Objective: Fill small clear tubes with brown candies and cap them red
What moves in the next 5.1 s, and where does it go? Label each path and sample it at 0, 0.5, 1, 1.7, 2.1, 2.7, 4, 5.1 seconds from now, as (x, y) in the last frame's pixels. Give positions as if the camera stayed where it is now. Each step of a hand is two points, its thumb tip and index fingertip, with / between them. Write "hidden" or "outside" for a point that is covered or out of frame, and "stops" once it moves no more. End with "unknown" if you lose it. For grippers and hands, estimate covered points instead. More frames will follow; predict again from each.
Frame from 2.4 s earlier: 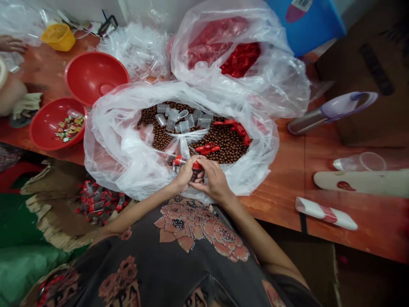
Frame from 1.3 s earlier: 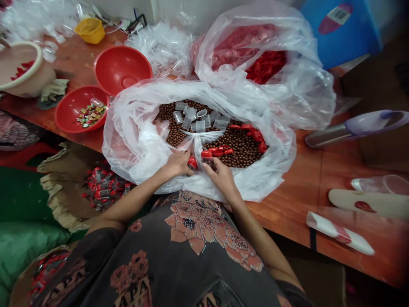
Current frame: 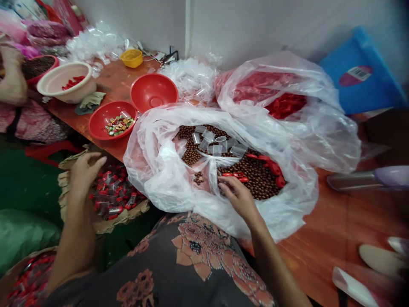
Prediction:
small clear tube: hidden (184, 144) (232, 178) (257, 177) (238, 173) (234, 178) (236, 181) (234, 183)
red plastic cap: hidden (230, 173) (266, 163) (290, 192) (259, 180) (251, 174) (244, 177) (255, 176)
right hand: (222, 185)/(217, 179) (236, 177)/(234, 169) (270, 167)/(267, 164) (296, 197)/(300, 191) (263, 184)/(265, 179) (257, 180)/(252, 173) (247, 181)/(246, 173) (251, 181)/(251, 175)

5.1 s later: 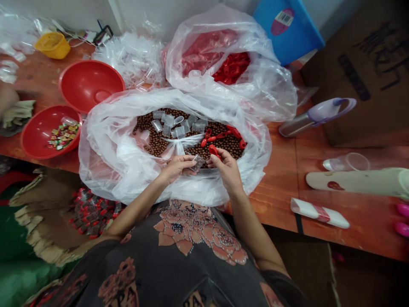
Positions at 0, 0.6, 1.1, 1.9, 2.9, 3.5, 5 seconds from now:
small clear tube: (197, 162) (201, 163) (202, 166) (196, 173) (192, 171) (190, 176) (170, 164)
red plastic cap: (213, 150) (205, 155) (204, 158) (197, 165) (197, 162) (191, 169) (172, 161)
left hand: (198, 164)/(201, 161) (201, 166)/(205, 157) (201, 165)/(204, 158) (193, 155)/(204, 154) (188, 149)/(201, 151) (191, 159)/(198, 159) (229, 150)/(223, 146)
right hand: (211, 156)/(211, 149) (211, 158)/(206, 150) (197, 173)/(204, 154) (191, 179)/(196, 159) (206, 160)/(205, 152) (184, 182)/(187, 162) (253, 153)/(259, 146)

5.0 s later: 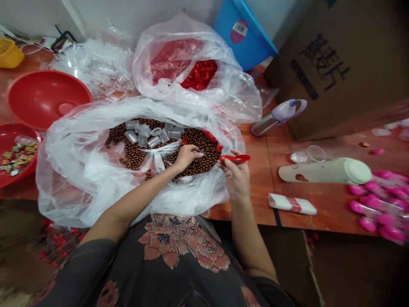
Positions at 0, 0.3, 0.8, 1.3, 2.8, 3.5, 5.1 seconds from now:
small clear tube: (199, 154) (199, 151) (188, 152) (182, 151) (181, 177) (175, 178) (151, 186)
red plastic cap: (234, 159) (223, 165) (213, 159) (205, 157) (186, 168) (180, 169) (150, 177)
left hand: (206, 155)/(201, 152) (205, 156)/(203, 149) (190, 158)/(190, 148) (183, 152)/(186, 144) (183, 169)/(185, 169) (174, 159)/(185, 161) (154, 149)/(150, 143)
right hand: (226, 158)/(232, 151) (226, 162)/(225, 159) (217, 157)/(216, 151) (207, 158)/(209, 147) (178, 183)/(183, 164) (190, 168)/(189, 159) (190, 144)/(190, 142)

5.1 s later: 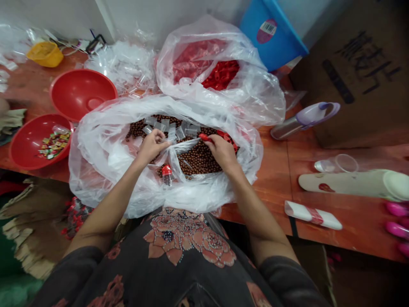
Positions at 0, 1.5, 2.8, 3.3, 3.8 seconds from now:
small clear tube: (161, 139) (206, 155) (189, 172) (187, 174) (187, 179)
red plastic cap: (204, 137) (234, 155) (192, 162) (193, 165) (189, 170)
left hand: (171, 144)/(167, 138) (208, 161)/(207, 154) (191, 152)/(198, 159) (182, 152)/(194, 151) (190, 160)/(196, 156)
right hand: (206, 142)/(206, 140) (235, 159)/(233, 150) (187, 176)/(192, 157) (203, 166)/(204, 160) (182, 185)/(185, 163)

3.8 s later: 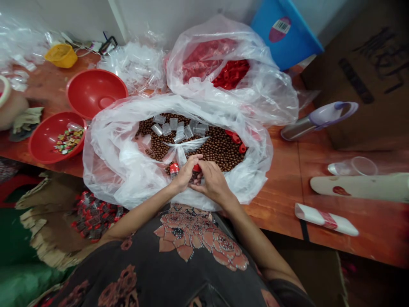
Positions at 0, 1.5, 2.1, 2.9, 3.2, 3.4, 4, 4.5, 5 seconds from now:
small clear tube: (196, 177) (177, 175) (177, 175) hidden hidden hidden hidden hidden hidden
red plastic cap: (197, 168) (171, 167) stops
small clear tube: hidden (186, 135) (163, 147) (212, 150) (217, 147) (218, 147) (206, 149) (205, 157) (201, 163)
red plastic cap: hidden (237, 135) (237, 135) (233, 133) (233, 135) (231, 134) (230, 137) (212, 146) (200, 153)
left hand: (199, 158)/(204, 154) (184, 139)/(191, 135) (162, 147)/(161, 139) (221, 151)/(212, 150) (226, 149)/(219, 145) (223, 152)/(218, 142) (208, 153)/(206, 144) (207, 162)/(209, 153) (207, 165)/(206, 156)
right hand: (190, 182)/(194, 161) (210, 152)/(206, 135) (202, 157)/(198, 151) (240, 144)/(234, 135) (236, 143)/(234, 134) (235, 143)/(233, 132) (229, 144)/(228, 134) (215, 155)/(213, 144) (200, 168)/(205, 146)

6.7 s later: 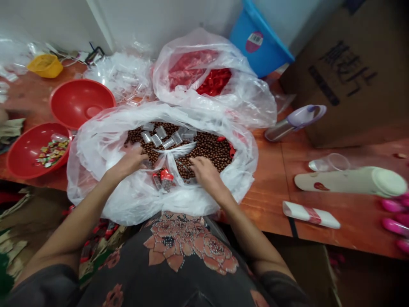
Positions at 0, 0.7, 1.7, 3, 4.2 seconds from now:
small clear tube: (140, 153) (202, 155) (204, 151) (190, 173) (185, 180)
red plastic cap: (221, 139) (223, 144) (224, 155) (197, 168) (187, 171)
left hand: (147, 164)/(147, 162) (209, 158)/(203, 155) (205, 158)/(204, 151) (195, 177)/(199, 169) (180, 155)/(198, 162)
right hand: (192, 167)/(190, 159) (221, 147)/(218, 141) (229, 159)/(226, 154) (197, 176)/(193, 161) (182, 186)/(187, 164)

